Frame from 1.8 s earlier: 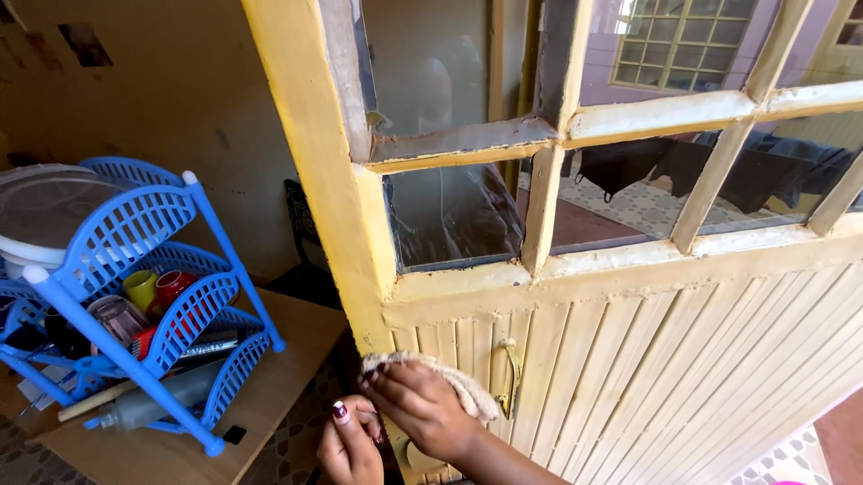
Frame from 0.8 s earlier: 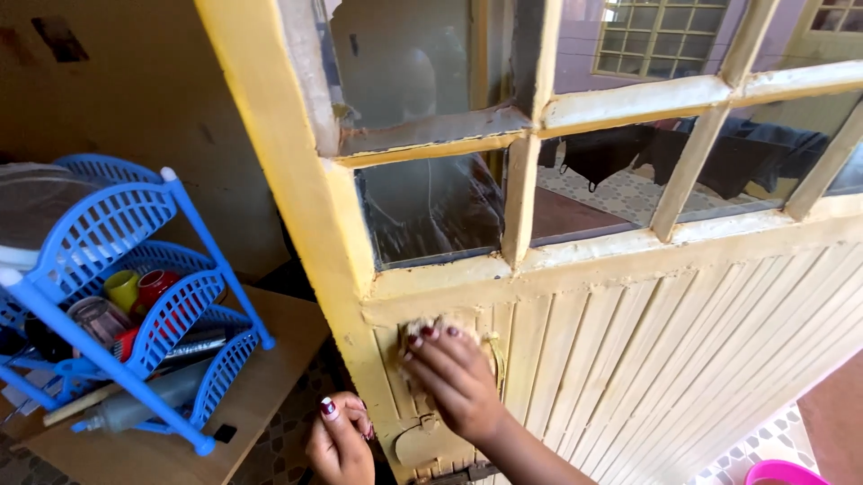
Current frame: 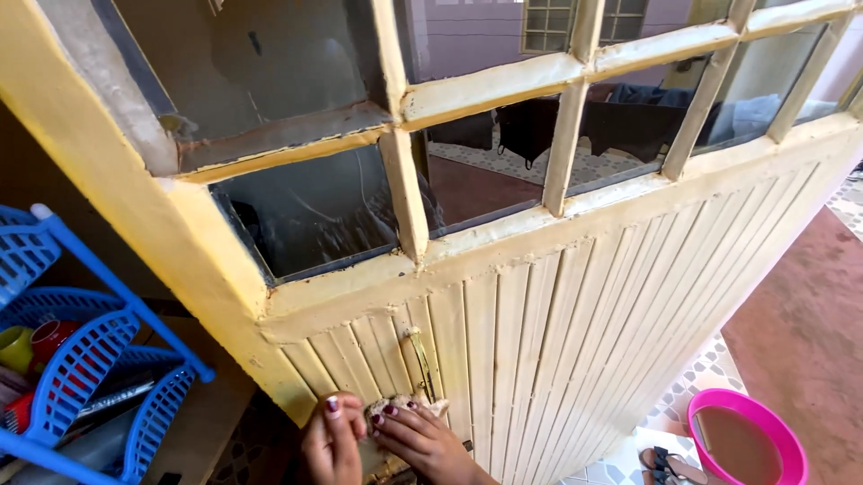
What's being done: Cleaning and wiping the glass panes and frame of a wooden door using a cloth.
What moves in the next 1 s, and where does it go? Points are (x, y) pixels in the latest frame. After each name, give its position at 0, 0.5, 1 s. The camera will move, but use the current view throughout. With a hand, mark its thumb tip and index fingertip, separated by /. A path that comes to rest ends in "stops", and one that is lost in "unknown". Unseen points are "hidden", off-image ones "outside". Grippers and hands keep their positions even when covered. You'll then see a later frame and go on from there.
beige cleaning cloth: (407, 411) (487, 354) (491, 337)
left hand: (332, 404)/(356, 406) (435, 385)/(432, 372) (420, 373)/(434, 388)
right hand: (402, 456)/(378, 434) (521, 359)/(507, 345) (459, 363)/(460, 349)

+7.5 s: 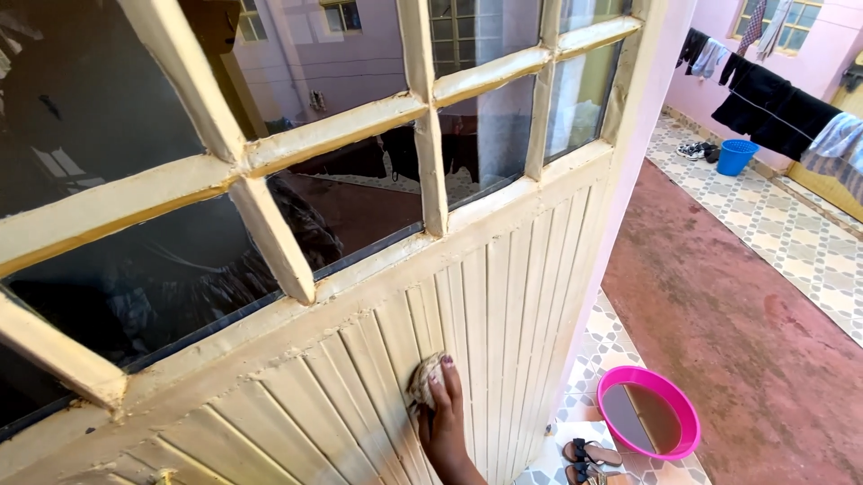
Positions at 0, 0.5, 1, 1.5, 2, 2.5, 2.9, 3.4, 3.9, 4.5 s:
beige cleaning cloth: (426, 381) (449, 276) (463, 357) (486, 348) (468, 292) (474, 337) (509, 321) (491, 295) (514, 328) (499, 320)
cream door with glass panes: (378, 290) (378, 290) (382, 291) (387, 292) (360, 310) (342, 317) (340, 326) (362, 319) stops
right hand: (429, 402)/(433, 377) (457, 306)/(457, 281) (464, 377)/(461, 363) (501, 365)/(492, 344) (469, 313)/(473, 293) (470, 355)/(478, 339) (514, 336)/(514, 318) (490, 317)/(492, 302) (521, 348)/(498, 344) (504, 340)/(490, 334)

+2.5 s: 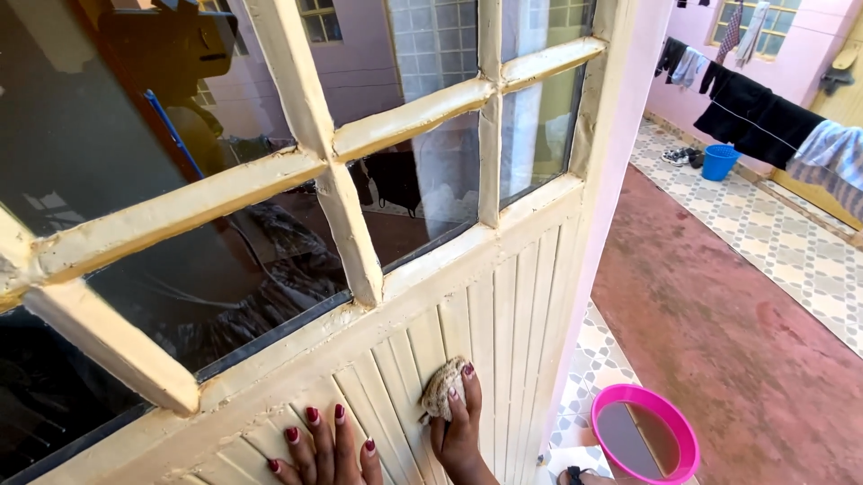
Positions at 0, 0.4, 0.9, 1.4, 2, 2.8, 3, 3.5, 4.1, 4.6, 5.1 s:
beige cleaning cloth: (445, 388) (479, 374) (459, 344) (488, 375) (472, 367) (533, 272) (480, 336) (478, 395) (552, 280) (551, 326) (458, 384)
cream door with glass panes: (297, 377) (295, 388) (313, 386) (306, 392) (310, 389) (301, 385) (304, 394) (314, 386) (299, 397) (298, 392) (301, 399)
left hand: (365, 443)/(336, 410) (373, 437)/(340, 412) (441, 402)/(416, 372) (449, 385)/(434, 352) (450, 376)/(432, 345) (444, 374)/(427, 345) (447, 375)/(428, 347) (453, 375)/(439, 345) (448, 377)/(431, 348) (441, 378)/(428, 347) (442, 383)/(428, 351)
right hand: (442, 407)/(448, 392) (485, 389)/(482, 372) (459, 367)/(459, 354) (497, 396)/(470, 395) (478, 387)/(461, 384) (534, 300)/(539, 271) (483, 360)/(480, 343) (481, 415)/(474, 404) (551, 298)/(563, 281) (537, 344)/(560, 322) (447, 414)/(471, 379)

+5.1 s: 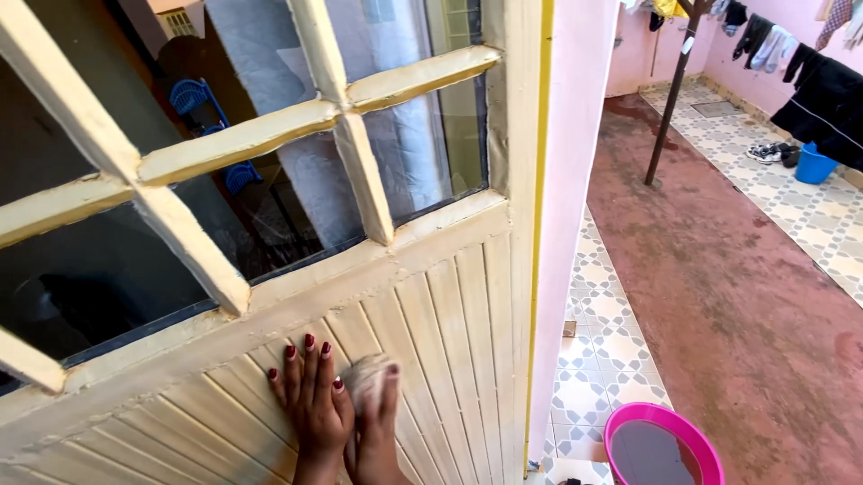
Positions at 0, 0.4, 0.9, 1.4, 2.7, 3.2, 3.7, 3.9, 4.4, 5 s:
beige cleaning cloth: (369, 381) (396, 389) (403, 347) (424, 273) (369, 295) (367, 345) (421, 303) (388, 316) (387, 389) (469, 275)
cream door with glass panes: (162, 377) (172, 371) (160, 380) (168, 377) (180, 379) (171, 386) (169, 390) (168, 392) (162, 393) (170, 378)
right hand: (355, 409)/(381, 378) (394, 410)/(385, 397) (395, 372)/(412, 349) (419, 305)/(429, 276) (371, 326)/(349, 316) (365, 366)/(353, 357) (425, 331)/(419, 311) (390, 340)/(380, 322) (391, 412)/(367, 411) (467, 300)/(459, 291)

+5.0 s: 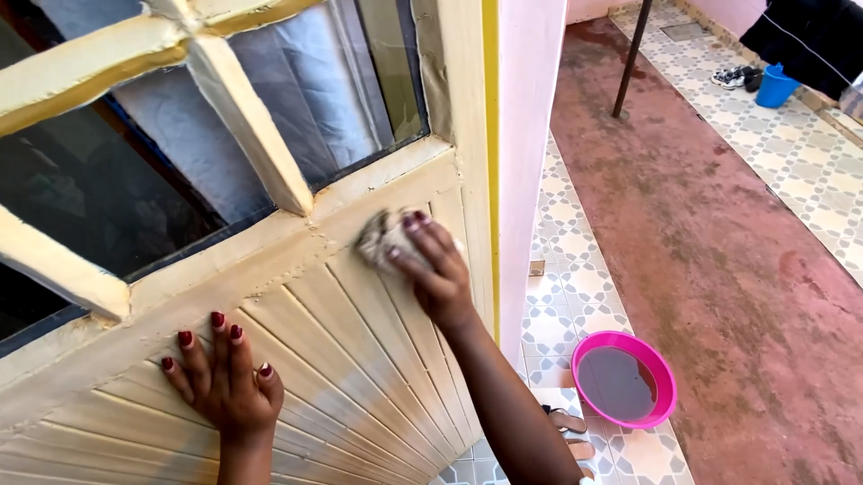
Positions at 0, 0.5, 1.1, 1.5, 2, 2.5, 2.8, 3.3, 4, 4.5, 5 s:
beige cleaning cloth: (395, 238) (452, 212) (473, 272) (447, 295) (328, 378) (233, 455) outside outside (132, 456) outside outside
cream door with glass panes: (34, 393) (44, 381) (38, 390) (17, 393) (83, 384) (136, 357) (157, 357) (217, 340) (183, 342) (239, 310) (219, 291)
left hand: (259, 363)/(234, 324) (258, 357)/(232, 319) (259, 360)/(235, 322) (266, 355)/(242, 318) (278, 394)/(260, 358) outside outside outside outside outside outside
right hand: (396, 266)/(384, 257) (470, 249)/(467, 210) (469, 297)/(487, 263) (433, 313)/(466, 292) (305, 416)/(338, 378) outside/(225, 461) outside outside outside outside outside

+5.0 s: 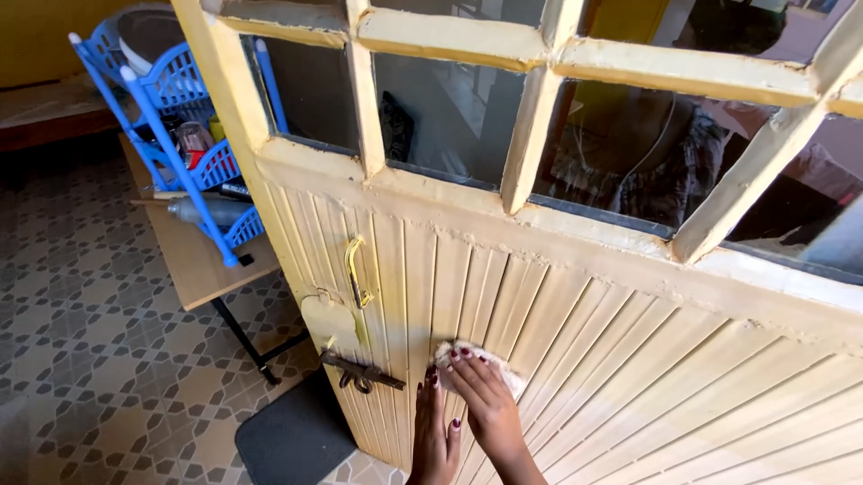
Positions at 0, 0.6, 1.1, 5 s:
beige cleaning cloth: (475, 365) (445, 281) (398, 333) (403, 335)
cream door with glass panes: (587, 259) (594, 273) (592, 275) hidden
left hand: (455, 416)/(434, 377) (364, 374)/(349, 333) (341, 359)/(334, 317) unknown
right hand: (468, 393)/(450, 364) (436, 307)/(429, 281) (387, 366)/(372, 332) (405, 371)/(391, 340)

